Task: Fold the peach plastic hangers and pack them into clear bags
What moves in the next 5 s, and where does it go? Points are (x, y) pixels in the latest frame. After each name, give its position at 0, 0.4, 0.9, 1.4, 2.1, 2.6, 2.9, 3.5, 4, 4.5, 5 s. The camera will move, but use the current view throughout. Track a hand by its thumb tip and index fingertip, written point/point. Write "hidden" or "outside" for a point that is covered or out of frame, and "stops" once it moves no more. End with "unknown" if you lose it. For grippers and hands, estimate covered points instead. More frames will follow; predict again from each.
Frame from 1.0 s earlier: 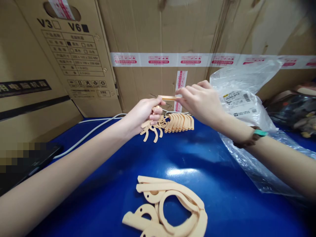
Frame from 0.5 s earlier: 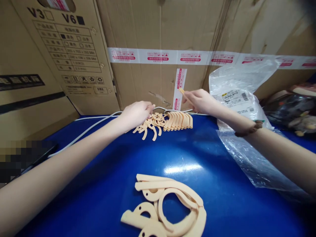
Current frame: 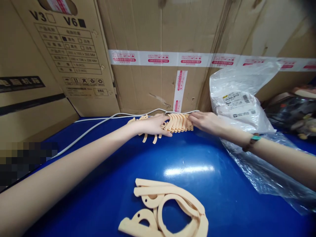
peach plastic folding hanger: (177, 201) (177, 201) (177, 201) (198, 188) (195, 138) (204, 134) (202, 132) (176, 97) (171, 105) (174, 124) (172, 122)
curved peach hanger arm piece: hidden hidden hidden hidden hidden hidden hidden hidden hidden (184, 107) (199, 115)
left hand: (172, 135)/(171, 118) (173, 134)/(170, 128) (170, 140)/(171, 121) (166, 146)/(167, 146) (168, 110)/(169, 124) (160, 111)/(154, 114) (147, 113)/(142, 117) (177, 110)/(177, 109) (177, 115)/(178, 107) (167, 132)/(179, 120) (166, 129)/(173, 124)
right hand: (192, 121)/(192, 123) (191, 122)/(187, 123) (186, 131)/(183, 130) (166, 157)/(171, 159) (185, 117)/(179, 117) (179, 115)/(180, 123) (183, 112)/(179, 115) (199, 89)/(207, 88) (191, 99)/(191, 98) (189, 108)/(189, 115) (193, 111)/(194, 116)

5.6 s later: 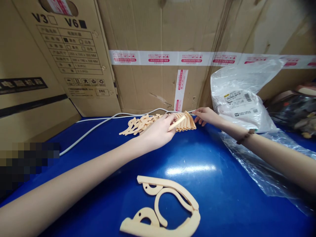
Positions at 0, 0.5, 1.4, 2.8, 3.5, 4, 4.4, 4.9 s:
peach plastic folding hanger: (176, 123) (175, 131) (155, 116) (158, 116) (159, 117) (160, 118) (161, 120) (163, 123)
left hand: (173, 128)/(178, 125) (176, 135)/(176, 131) (172, 100)/(165, 106) (175, 104)/(169, 110) (178, 107)/(171, 113) (179, 108)/(173, 115) (180, 109)/(173, 117) (182, 114)/(175, 120)

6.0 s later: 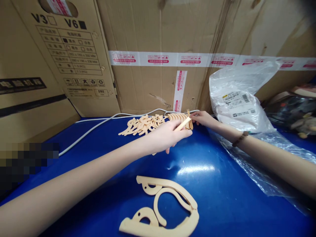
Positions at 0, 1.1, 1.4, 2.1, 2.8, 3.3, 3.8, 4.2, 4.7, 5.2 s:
peach plastic folding hanger: (181, 126) (184, 127) (184, 126) (184, 127) (184, 127) (185, 130) (185, 134) (186, 141) (167, 109) (163, 107)
curved peach hanger arm piece: (189, 118) (192, 121) (191, 119) (190, 119) (190, 118) (188, 118) (188, 118) (172, 123) (178, 125) (171, 124)
left hand: (194, 132)/(186, 134) (197, 135)/(187, 137) (196, 134)/(186, 136) (196, 134)/(187, 137) (198, 135)/(188, 137) (197, 138)/(187, 140) (198, 141)/(186, 144) (203, 150)/(184, 149) (178, 113)/(170, 116) (173, 111)/(166, 113)
right hand: (188, 118)/(189, 119) (189, 118)/(190, 119) (188, 118)/(190, 118) (189, 117)/(190, 118) (189, 117)/(191, 116) (189, 117)/(190, 117) (188, 114)/(189, 116) (179, 122)/(179, 122) (185, 116)/(187, 115) (176, 128)/(180, 126)

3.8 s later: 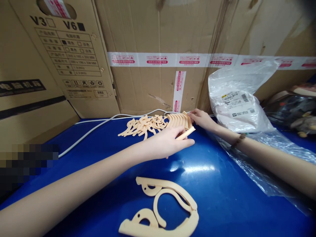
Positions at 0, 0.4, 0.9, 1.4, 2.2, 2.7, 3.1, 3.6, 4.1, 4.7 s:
peach plastic folding hanger: (185, 135) (185, 141) (166, 110) (162, 108) (162, 109) (163, 109) (163, 109) (164, 110) (163, 110) (171, 129)
curved peach hanger arm piece: (188, 118) (172, 124) (178, 126) (171, 124) (188, 119) (186, 110) (189, 114) (190, 119) (190, 121) hidden
left hand: (197, 142)/(185, 144) (202, 150)/(183, 149) (177, 114)/(169, 117) (172, 112)/(166, 114) (171, 114)/(164, 116) (171, 114)/(165, 116) (171, 114)/(165, 116) (172, 115)/(166, 116) (175, 109)/(166, 117) (174, 107)/(165, 120)
right hand: (187, 114)/(188, 116) (179, 122)/(179, 122) (184, 116)/(187, 116) (176, 128)/(180, 126) (192, 116)/(192, 117) (190, 115)/(190, 113) (191, 119)/(193, 114) (190, 119)/(192, 116) (189, 115)/(188, 114) (173, 110)/(174, 124)

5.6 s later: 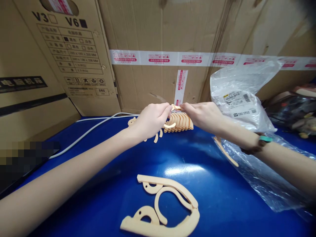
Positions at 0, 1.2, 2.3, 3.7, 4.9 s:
peach plastic folding hanger: (179, 111) (171, 105) (175, 108) hidden hidden
peach plastic folding hanger: (163, 207) (163, 207) (163, 207) (186, 158) (205, 135)
left hand: (171, 107)/(167, 119) (168, 105)/(169, 111) (170, 111)/(166, 112) (170, 133)/(167, 133) (159, 110)/(155, 107)
right hand: (184, 112)/(182, 113) (188, 103)/(186, 104) (186, 109)/(187, 116) (171, 136)/(169, 133) (182, 106)/(178, 110)

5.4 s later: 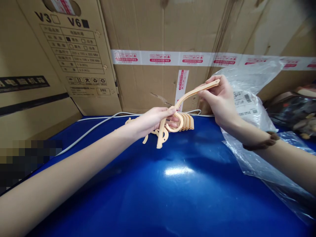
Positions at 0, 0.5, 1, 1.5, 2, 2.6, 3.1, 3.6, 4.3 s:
peach plastic folding hanger: (177, 109) (166, 113) (155, 110) (156, 108) (158, 112) (159, 130) (164, 138) (163, 124) (159, 106)
curved peach hanger arm piece: hidden hidden (183, 105) (184, 116) (182, 120) (177, 116) (177, 117) (175, 119) (193, 115)
left hand: (178, 111)/(179, 118) (172, 107)/(172, 112) (159, 111)/(155, 116) (163, 109)/(161, 111) (166, 112)/(163, 113) (175, 117)/(175, 116) (181, 128)/(182, 127) (175, 109)/(176, 110) (164, 91)/(167, 89)
right hand: (199, 91)/(202, 84) (188, 106)/(188, 106) (185, 108)/(185, 115) (186, 117)/(182, 118) (187, 119)/(183, 120) (180, 119)/(177, 120) (178, 125)/(177, 127) (178, 127)/(175, 124) (199, 99)/(198, 97)

